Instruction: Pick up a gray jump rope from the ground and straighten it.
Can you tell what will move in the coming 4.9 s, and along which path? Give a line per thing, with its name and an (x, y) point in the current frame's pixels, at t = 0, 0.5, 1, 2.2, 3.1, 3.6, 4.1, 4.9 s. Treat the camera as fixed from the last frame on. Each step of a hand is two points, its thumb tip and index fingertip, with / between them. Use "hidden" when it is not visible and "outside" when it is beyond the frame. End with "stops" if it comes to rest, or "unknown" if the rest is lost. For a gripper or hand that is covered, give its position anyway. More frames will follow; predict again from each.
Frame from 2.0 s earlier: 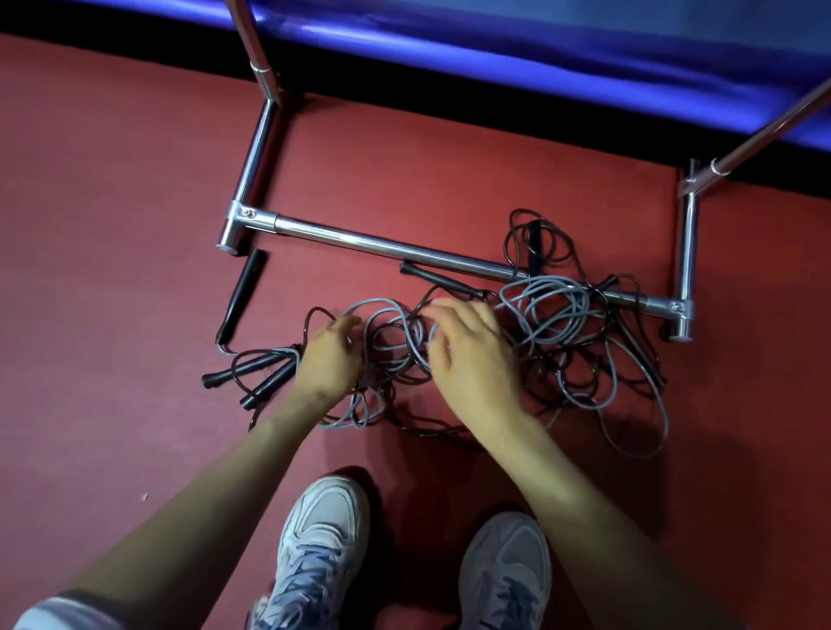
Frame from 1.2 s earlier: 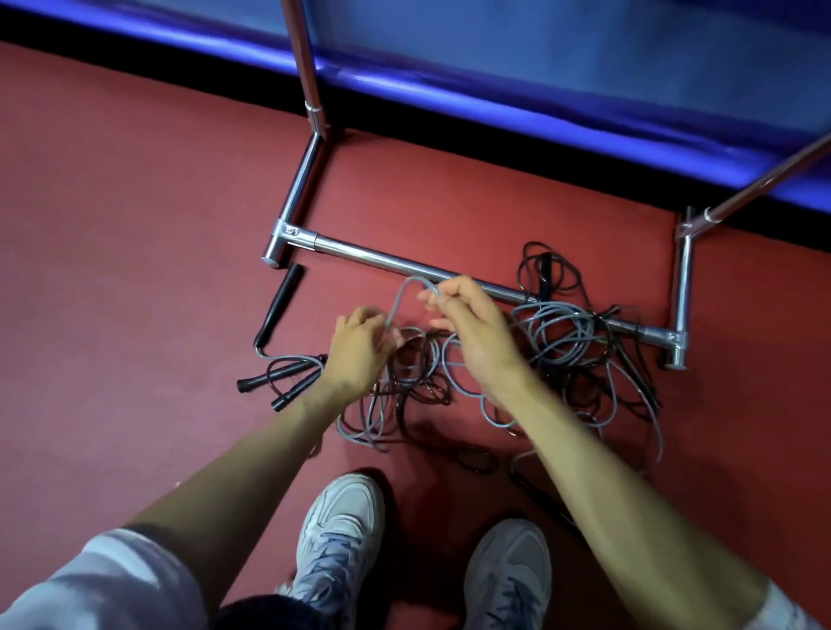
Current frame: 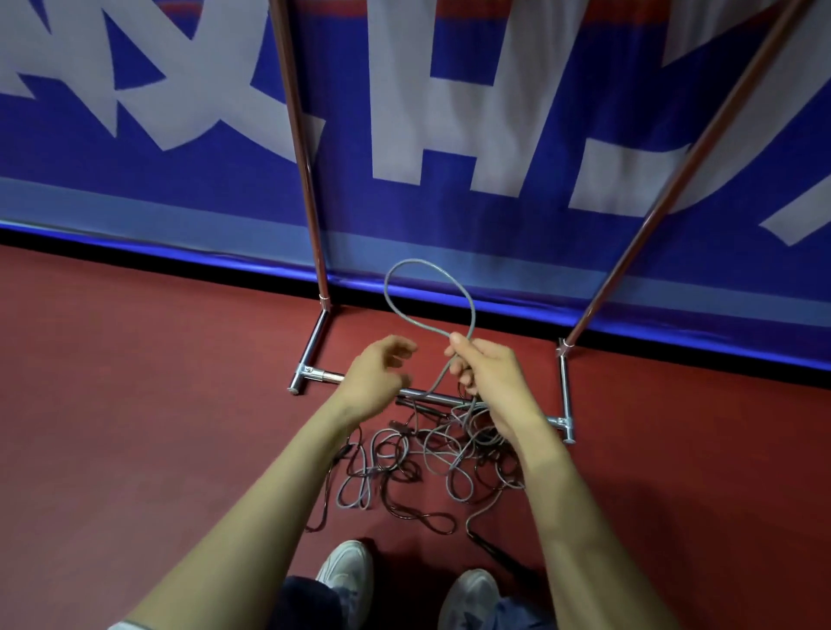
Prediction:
gray jump rope with black handles: (444, 370) (449, 374) (439, 362) (429, 380) (424, 358) (402, 345) (458, 353) (443, 347)
left hand: (410, 375)/(419, 351) (415, 332)/(415, 339) (414, 310)/(412, 310) (431, 317)/(442, 340) (436, 316)/(439, 344) (405, 292)/(393, 275) (458, 313)/(460, 330) (465, 370)/(477, 349)
right hand: (452, 335)/(444, 355) (458, 345)/(448, 359) (448, 350)/(441, 357) (464, 367)/(442, 384) (480, 317)/(468, 296) (472, 318)/(456, 314) (480, 284)/(462, 273) (465, 275)/(453, 263)

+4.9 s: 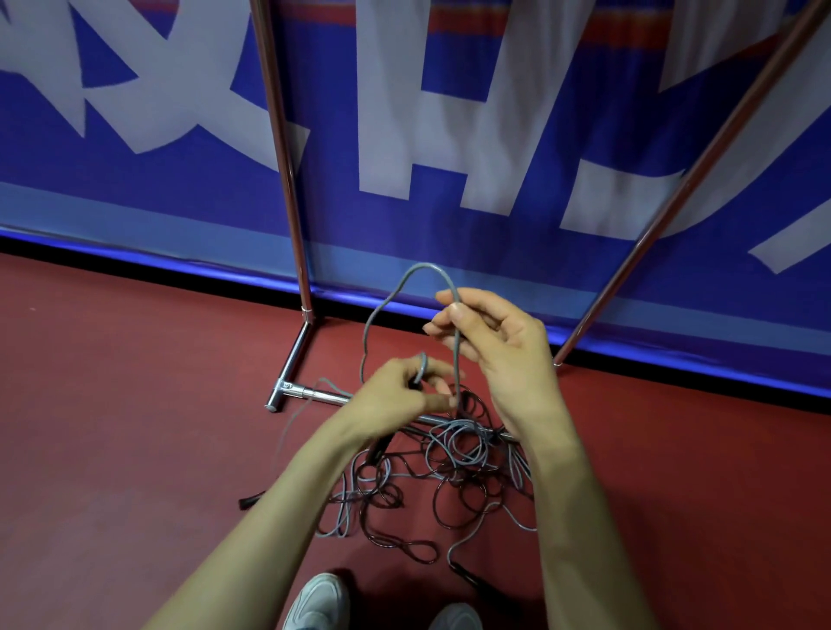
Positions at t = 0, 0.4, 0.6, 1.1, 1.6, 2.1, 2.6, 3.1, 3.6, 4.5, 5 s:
gray jump rope with black handles: (428, 383) (423, 396) (410, 396) (422, 394) (403, 385) (436, 407) (412, 393) (429, 403) (415, 422) (401, 408) (418, 406)
left hand: (451, 404)/(465, 383) (446, 328)/(452, 350) (396, 300)/(416, 308) (456, 391)/(449, 400) (359, 282)/(387, 286) (482, 404)/(484, 403) (412, 308)/(426, 312) (454, 419)/(466, 413) (446, 342)/(451, 360) (427, 321)/(436, 335) (450, 383)/(436, 390)
right hand: (453, 307)/(441, 296) (483, 320)/(467, 299) (441, 385)/(424, 383) (446, 311)/(430, 310) (463, 364)/(454, 377) (472, 310)/(448, 311) (456, 387)/(443, 391) (468, 320)/(451, 320) (460, 370)/(442, 354) (443, 371)/(424, 343) (448, 327)/(439, 333)

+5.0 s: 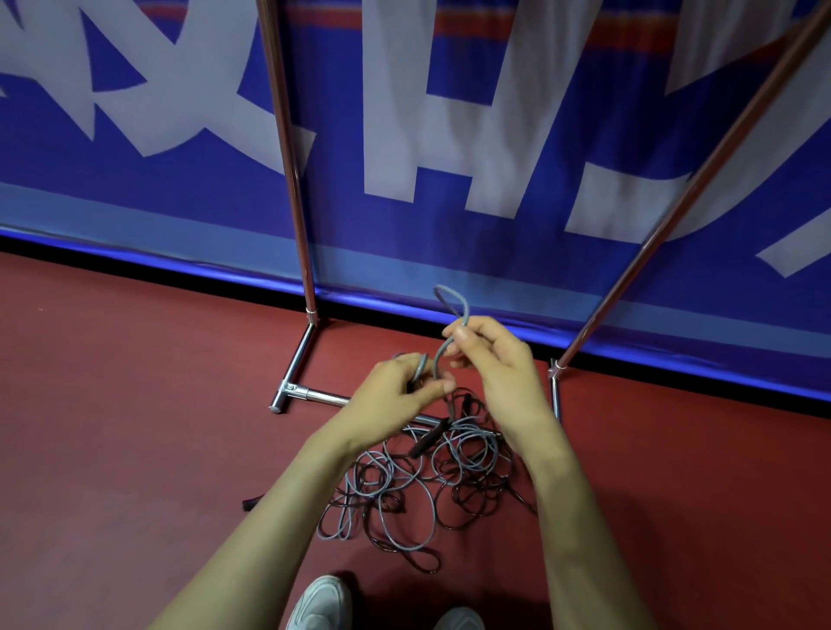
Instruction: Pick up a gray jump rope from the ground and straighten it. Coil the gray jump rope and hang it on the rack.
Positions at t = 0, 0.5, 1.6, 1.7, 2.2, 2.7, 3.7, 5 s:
gray jump rope with black handles: (422, 409) (408, 395) (449, 344) (490, 294) hidden hidden hidden hidden
left hand: (454, 386)/(440, 394) (402, 309)/(419, 322) (440, 261)/(456, 267) (496, 185)/(522, 190) unknown
right hand: (453, 330)/(443, 337) (420, 388)/(419, 382) (444, 382)/(455, 370) (486, 354)/(497, 346) unknown

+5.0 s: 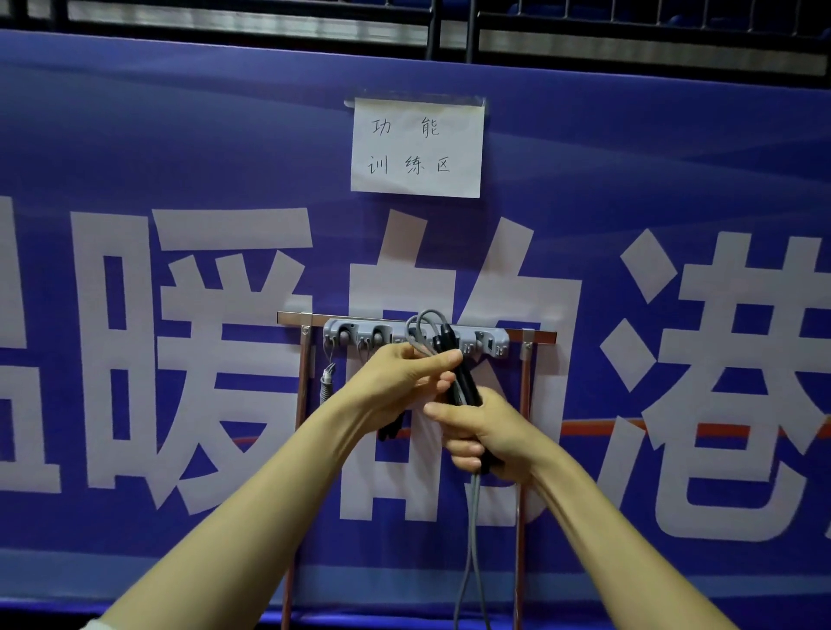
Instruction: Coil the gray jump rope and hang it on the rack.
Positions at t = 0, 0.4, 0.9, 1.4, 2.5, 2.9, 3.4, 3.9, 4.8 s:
gray jump rope with black handles: (461, 383) (465, 383) (447, 352) (446, 317) (437, 340) (451, 341) (441, 340) (444, 345) (412, 449)
left hand: (459, 357)/(454, 364) (465, 344)/(472, 357) (457, 302)/(454, 308) (438, 377)/(431, 409) (444, 370)/(446, 366) (452, 377)/(464, 383) (445, 376)/(453, 354) (446, 380)/(454, 345) (426, 402)/(425, 391)
right hand: (423, 409)/(434, 407) (443, 401)/(437, 408) (432, 374)/(434, 402) (433, 323)/(439, 347) (454, 353)/(468, 340) (460, 358)/(466, 345) (435, 351)/(445, 385) (439, 334)/(442, 375) (429, 472)/(448, 457)

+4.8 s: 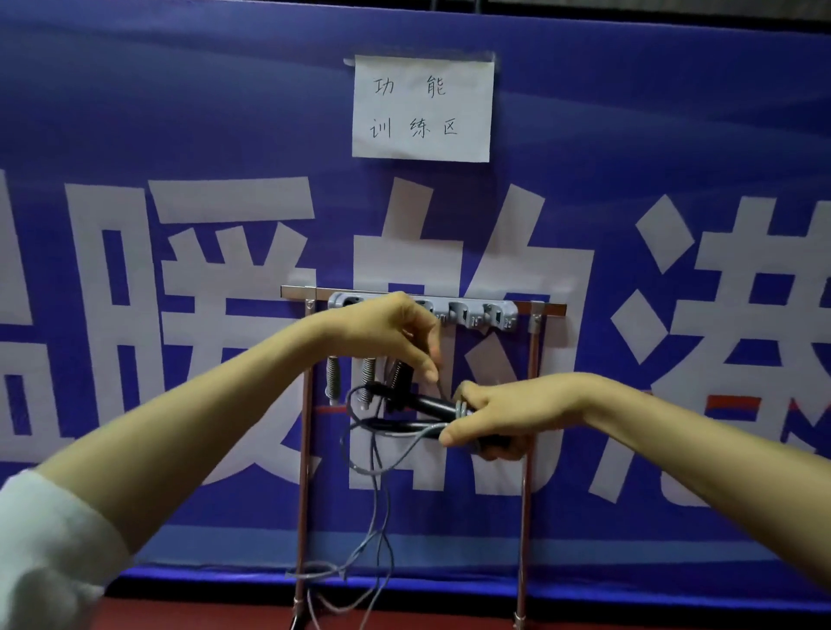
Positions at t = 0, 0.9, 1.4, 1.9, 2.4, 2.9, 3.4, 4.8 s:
gray jump rope with black handles: (422, 422) (457, 342) (457, 330) (451, 315) (462, 332) (426, 441) (455, 338) (473, 341)
left hand: (435, 375)/(435, 363) (466, 351)/(477, 369) (464, 335)/(475, 342) (463, 335)/(474, 326) (447, 364)/(454, 364) (429, 364)/(440, 362) (451, 337)/(460, 390) (449, 350)/(454, 343)
right hand: (440, 445)/(459, 430) (473, 344)/(476, 313) (431, 358)/(454, 341) (456, 307)/(447, 336) (482, 294)/(449, 344) (429, 433)/(452, 454) (462, 341)/(472, 307) (492, 305)/(454, 354)

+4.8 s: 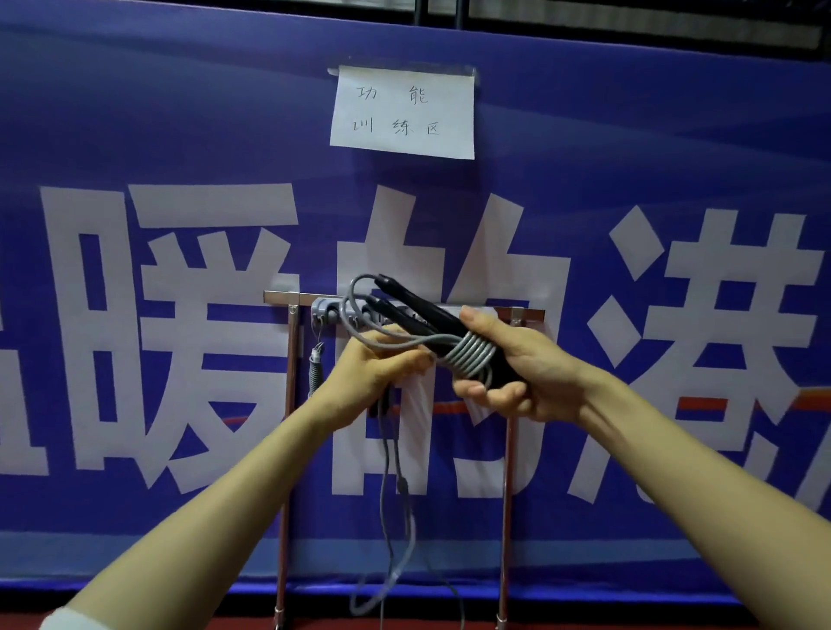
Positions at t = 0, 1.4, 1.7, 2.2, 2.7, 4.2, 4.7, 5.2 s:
gray jump rope with black handles: (448, 344) (445, 327) (442, 322) (464, 319) (452, 355) (443, 327) (440, 329) (465, 340)
left hand: (425, 353)/(431, 346) (443, 329)/(448, 340) (443, 336)/(455, 323) (431, 343)/(443, 336) (422, 353)/(433, 351) (431, 336)/(435, 343) (444, 349)/(457, 328) (430, 361)/(447, 366)
right hand: (464, 310)/(430, 357) (433, 347)/(452, 314) (433, 322)/(442, 333) (481, 279)/(452, 338) (459, 329)/(419, 390) (435, 334)/(445, 279) (441, 323)/(432, 323) (476, 299)/(449, 348)

